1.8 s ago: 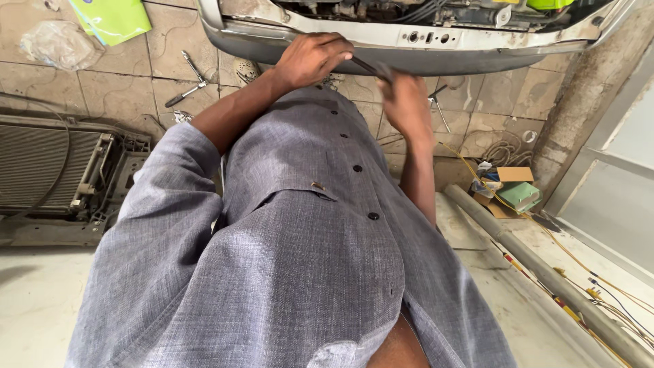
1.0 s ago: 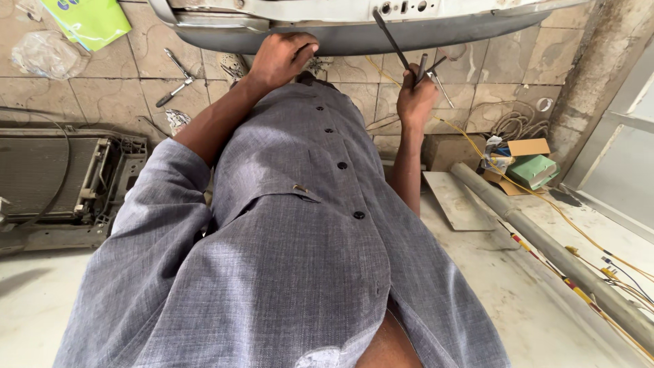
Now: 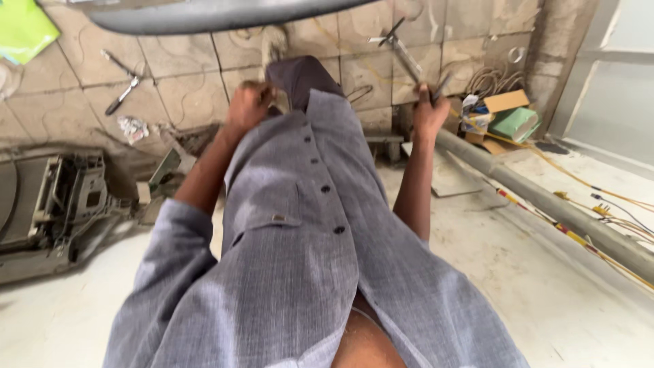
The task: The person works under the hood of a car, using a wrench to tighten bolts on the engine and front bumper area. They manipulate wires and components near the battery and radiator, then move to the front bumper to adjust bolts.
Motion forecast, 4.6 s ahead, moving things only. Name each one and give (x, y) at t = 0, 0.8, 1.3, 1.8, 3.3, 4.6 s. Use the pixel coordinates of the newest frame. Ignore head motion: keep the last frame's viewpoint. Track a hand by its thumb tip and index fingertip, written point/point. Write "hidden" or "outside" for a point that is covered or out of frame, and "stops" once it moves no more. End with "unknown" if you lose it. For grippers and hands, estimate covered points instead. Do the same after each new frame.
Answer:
long black T-handle socket wrench: (411, 67) outside outside outside outside hidden
left hand: (274, 92)/(276, 86) (301, 41)/(302, 37) (310, 44)/(310, 39) (309, 32)/(310, 27) (357, 3)/outside outside
right hand: (426, 82)/(422, 84) outside outside outside outside outside

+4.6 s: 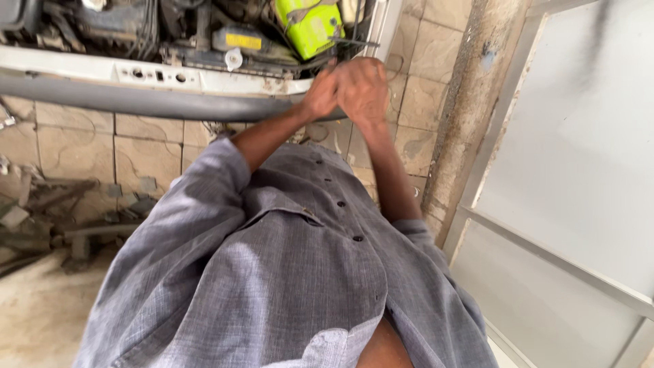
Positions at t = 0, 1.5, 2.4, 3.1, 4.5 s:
long black T-handle socket wrench: hidden (350, 100) hidden (330, 88) (284, 122)
left hand: (346, 88)/(348, 83) (345, 95)/(346, 87) (338, 92)/(340, 84) (331, 90)/(332, 83) (263, 129)/(260, 121)
right hand: (341, 76)/(345, 65) (348, 23)/outside (281, 53)/(295, 24) (360, 63)/(386, 39) (311, 103)/(304, 116)

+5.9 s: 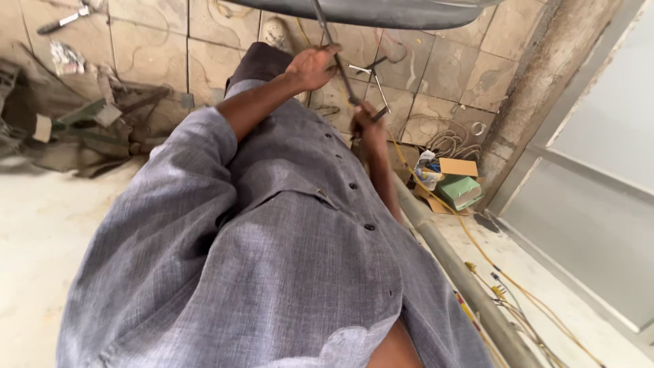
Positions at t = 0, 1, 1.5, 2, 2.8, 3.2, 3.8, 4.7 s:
long black T-handle socket wrench: (338, 63) outside outside (356, 10) (349, 30) (358, 24) outside (317, 28)
left hand: (334, 70)/(337, 48) (285, 69)/(282, 60) (288, 63)/(287, 53) (294, 51)/(292, 45) (291, 58)/(293, 51) (288, 64)/(286, 56) (274, 56)/(273, 49) (293, 46)/(297, 41)
right hand: (356, 110)/(350, 103) (419, 6)/(418, 7) (408, 0)/(411, 3) (375, 27)/(378, 34) (368, 65)/(368, 62) (373, 62)/(373, 58) (348, 58)/(362, 19) (305, 68)/(307, 56)

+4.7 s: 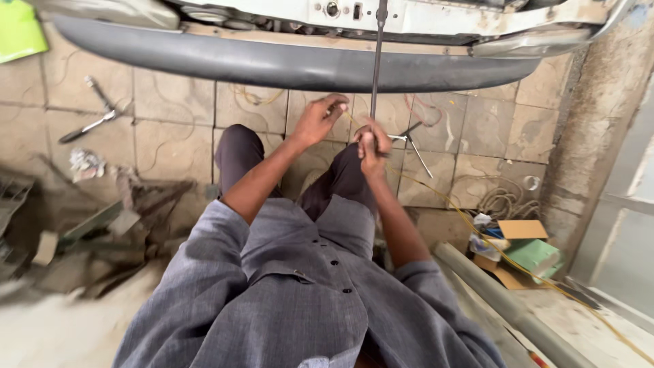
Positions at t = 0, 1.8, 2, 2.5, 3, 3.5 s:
long black T-handle socket wrench: (376, 77) (374, 132) (379, 112) (371, 128) (387, 123) (391, 116)
right hand: (366, 132)/(366, 116) (371, 160)/(377, 156) (371, 156)/(381, 149) (368, 158)/(374, 155) (381, 160)/(389, 156) (382, 145)/(390, 140)

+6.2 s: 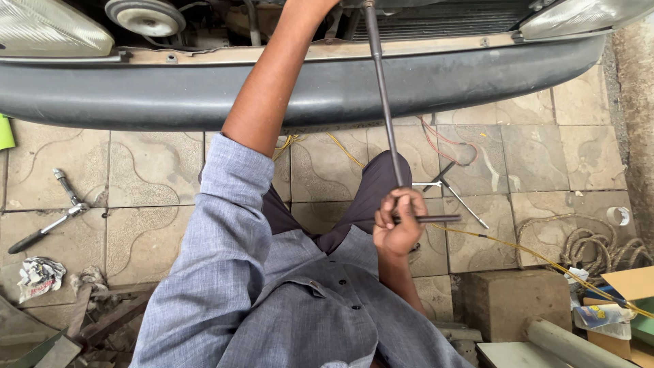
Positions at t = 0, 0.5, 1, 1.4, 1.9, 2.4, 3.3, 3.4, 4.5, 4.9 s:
long black T-handle socket wrench: (385, 107) (378, 114) (378, 114) (374, 127) (381, 136) (381, 133) (389, 130) (388, 129) (370, 139) (384, 135)
right hand: (408, 196)/(396, 194) (387, 190)/(379, 187) (376, 192)/(371, 190) (378, 213)/(369, 194) (381, 240)/(433, 231) (396, 208)/(397, 178) (404, 213)/(402, 188) (397, 214)/(403, 190) (352, 212)/(355, 219) (366, 206)/(370, 206)

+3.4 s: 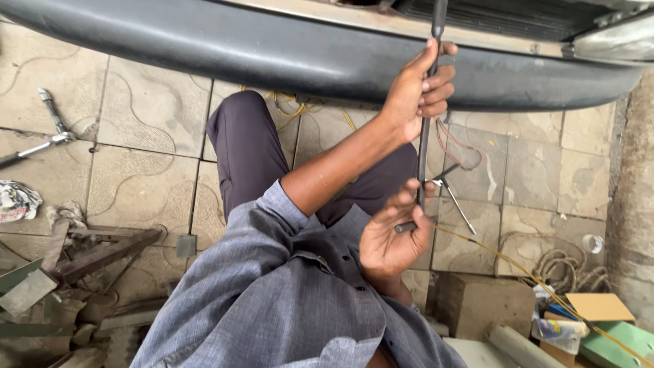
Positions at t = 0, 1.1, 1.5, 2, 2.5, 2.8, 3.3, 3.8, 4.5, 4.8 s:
long black T-handle socket wrench: (426, 123) (406, 130) (420, 129) (423, 124) (420, 121) (420, 122) (392, 129) (358, 82) (315, 30) (311, 25)
left hand: (431, 41)/(455, 54) (417, 46)/(438, 65) (421, 42)/(443, 62) (426, 39)/(444, 59) (429, 42)/(441, 62) (427, 35)/(439, 55) (400, 81)/(410, 102) (327, 35)/(349, 36) outside/(316, 12) outside
right hand: (421, 210)/(431, 186) (376, 202)/(379, 209) (390, 198)/(395, 198) (390, 219)/(428, 212) (368, 213)/(401, 194) (383, 220)/(407, 207) (358, 220)/(372, 224) (397, 163)/(401, 150) (324, 94)/(319, 75) (322, 88)/(318, 72)

